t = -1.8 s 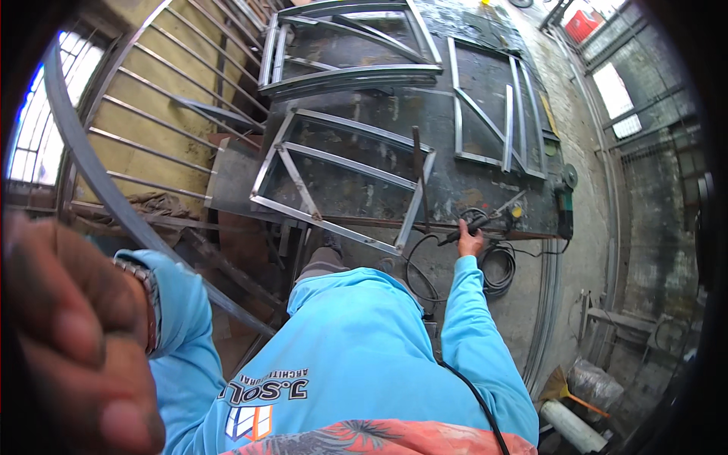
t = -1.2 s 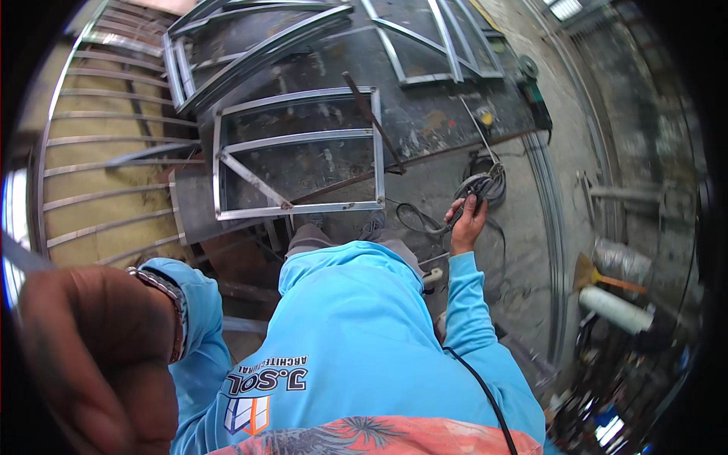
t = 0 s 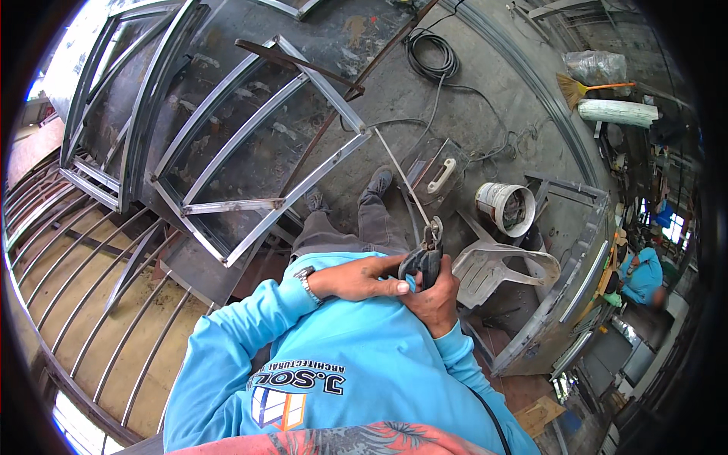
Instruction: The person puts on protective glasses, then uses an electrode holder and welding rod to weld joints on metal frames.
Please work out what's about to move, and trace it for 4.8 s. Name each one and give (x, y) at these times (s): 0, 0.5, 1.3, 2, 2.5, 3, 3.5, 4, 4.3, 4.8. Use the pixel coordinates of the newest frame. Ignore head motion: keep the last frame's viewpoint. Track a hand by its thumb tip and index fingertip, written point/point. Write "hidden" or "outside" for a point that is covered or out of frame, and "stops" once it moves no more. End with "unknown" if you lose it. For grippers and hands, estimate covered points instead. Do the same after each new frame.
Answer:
left hand: (411, 288)/(418, 268) (417, 274)/(414, 277) (416, 271)/(413, 276) (419, 275)/(407, 276) (417, 272)/(408, 277) (418, 272)/(409, 276) (408, 281)/(414, 265) (410, 269)/(414, 265) stops
right hand: (395, 277)/(425, 265) (394, 274)/(421, 255) (394, 274)/(421, 255) (392, 273)/(421, 255) (394, 274)/(420, 256) (393, 273)/(420, 255) (390, 274)/(414, 257) (389, 274)/(412, 252) stops

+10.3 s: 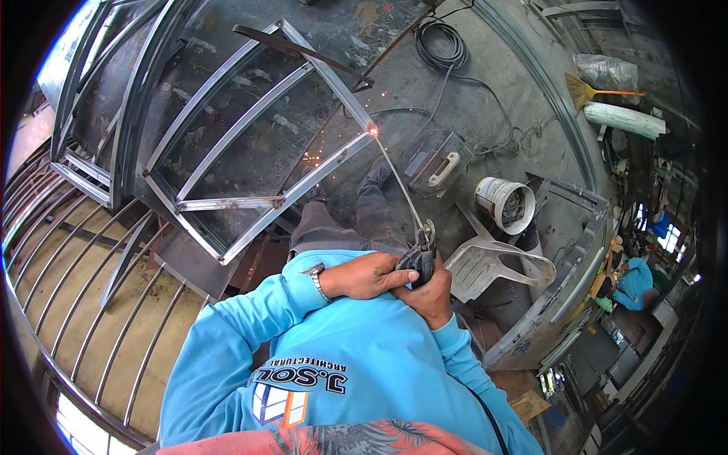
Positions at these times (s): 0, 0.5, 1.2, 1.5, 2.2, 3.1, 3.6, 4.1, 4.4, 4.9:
black electrode holder with welding rod: (421, 260) (430, 266) (375, 253) (345, 254) (334, 261) (340, 261) (335, 262) (333, 265) (340, 259) (334, 262)
left hand: (417, 277)/(401, 281) (418, 286)/(423, 265) (398, 286)/(369, 220) (365, 281)/(340, 232) (347, 287)/(333, 248) (352, 288)/(339, 257) (345, 290)/(323, 248) (346, 288)/(331, 252) (353, 284)/(330, 252) (345, 287)/(323, 247)
right hand: (393, 278)/(416, 252) (392, 281)/(417, 258) (380, 282)/(365, 243) (370, 278)/(343, 248) (358, 287)/(335, 254) (364, 285)/(342, 252) (362, 285)/(339, 255) stops

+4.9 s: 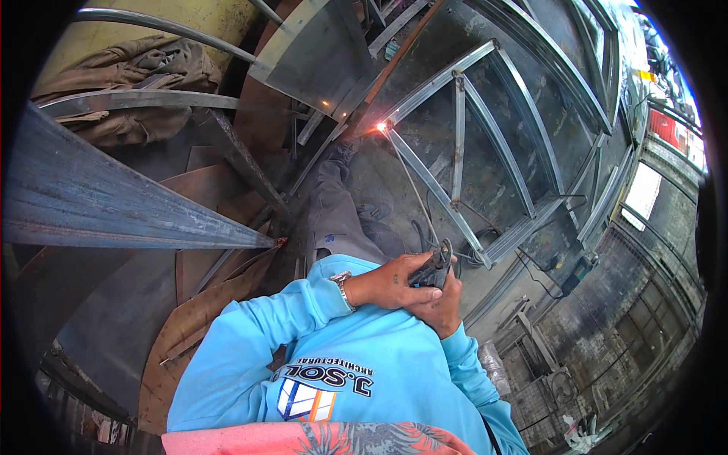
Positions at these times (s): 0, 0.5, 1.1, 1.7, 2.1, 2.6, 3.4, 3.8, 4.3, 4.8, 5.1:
black electrode holder with welding rod: (435, 268) (439, 274) (434, 270) (438, 270) (436, 269) (439, 273) (439, 275) (437, 269) (435, 269) (467, 295) (489, 311)
left hand: (439, 296)/(453, 260) (437, 300)/(450, 272) (437, 295)/(452, 262) (438, 298)/(452, 269) (439, 296)/(453, 262) (436, 298)/(447, 275) (437, 297)/(455, 263) (438, 296)/(454, 260) (436, 295)/(454, 262) (463, 322)/(484, 283) (483, 335)/(500, 308)
right hand: (402, 291)/(426, 261) (404, 292)/(427, 264) (399, 292)/(424, 261) (404, 291)/(427, 262) (403, 290)/(425, 263) (402, 291)/(426, 260) (404, 291)/(427, 260) (404, 291)/(427, 263) (399, 291)/(425, 258) (433, 297)/(462, 278) (459, 308)/(487, 300)

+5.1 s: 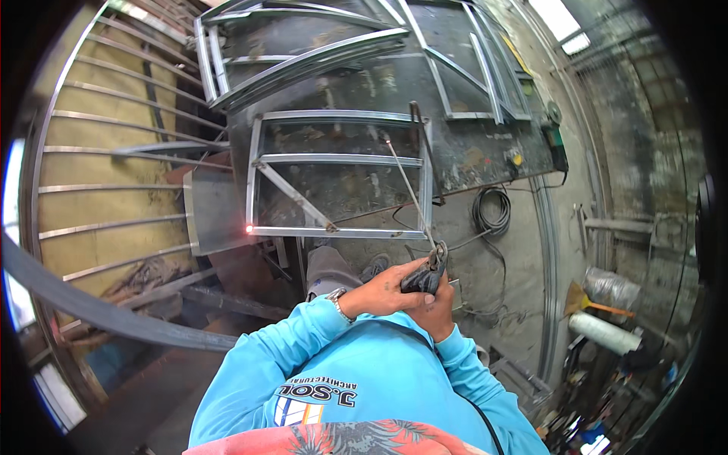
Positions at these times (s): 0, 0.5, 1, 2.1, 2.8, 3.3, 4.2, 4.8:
black electrode holder with welding rod: (427, 276) (441, 241) (441, 221) (441, 217) (441, 224) (441, 219) (440, 225) (441, 235)
left hand: (428, 302)/(438, 265) (445, 257)/(457, 238) (446, 233)/(457, 217) (448, 226)/(456, 214) (445, 234)/(458, 215) (446, 228)/(455, 214) (445, 234)/(452, 216) (443, 239)/(456, 215)
right hand: (396, 296)/(421, 269) (406, 253)/(440, 230) (416, 228)/(437, 216) (418, 226)/(438, 209) (417, 231)/(434, 223) (422, 222)/(436, 217) (414, 235)/(435, 219) (406, 249)/(428, 235)

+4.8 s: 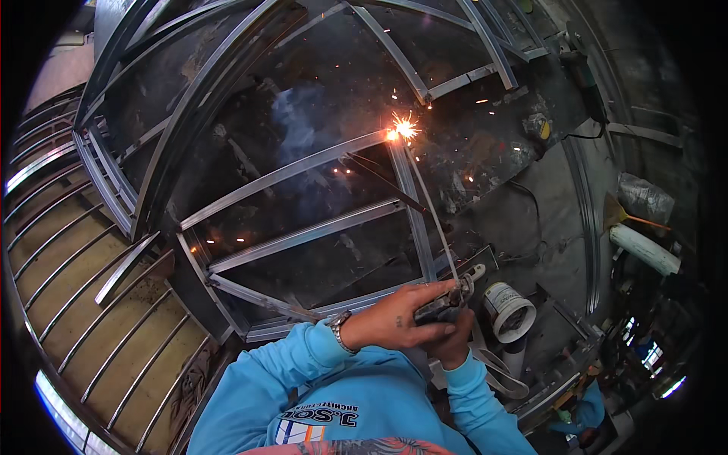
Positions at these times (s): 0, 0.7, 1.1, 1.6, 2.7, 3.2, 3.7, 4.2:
black electrode holder with welding rod: (446, 305) (440, 298) (442, 301) (439, 299) (291, 314) (267, 301) (275, 296) (265, 296)
left hand: (446, 329)/(462, 282) (447, 322)/(461, 281) (444, 325)/(459, 280) (444, 323)/(458, 279) (299, 347)/(295, 293) (262, 332)/(267, 281) unknown
right hand: (405, 327)/(432, 290) (410, 317)/(432, 292) (406, 324)/(434, 285) (408, 318)/(432, 283) (295, 348)/(287, 306) (274, 331)/(268, 292) (275, 328)/(267, 289) (275, 327)/(275, 292)

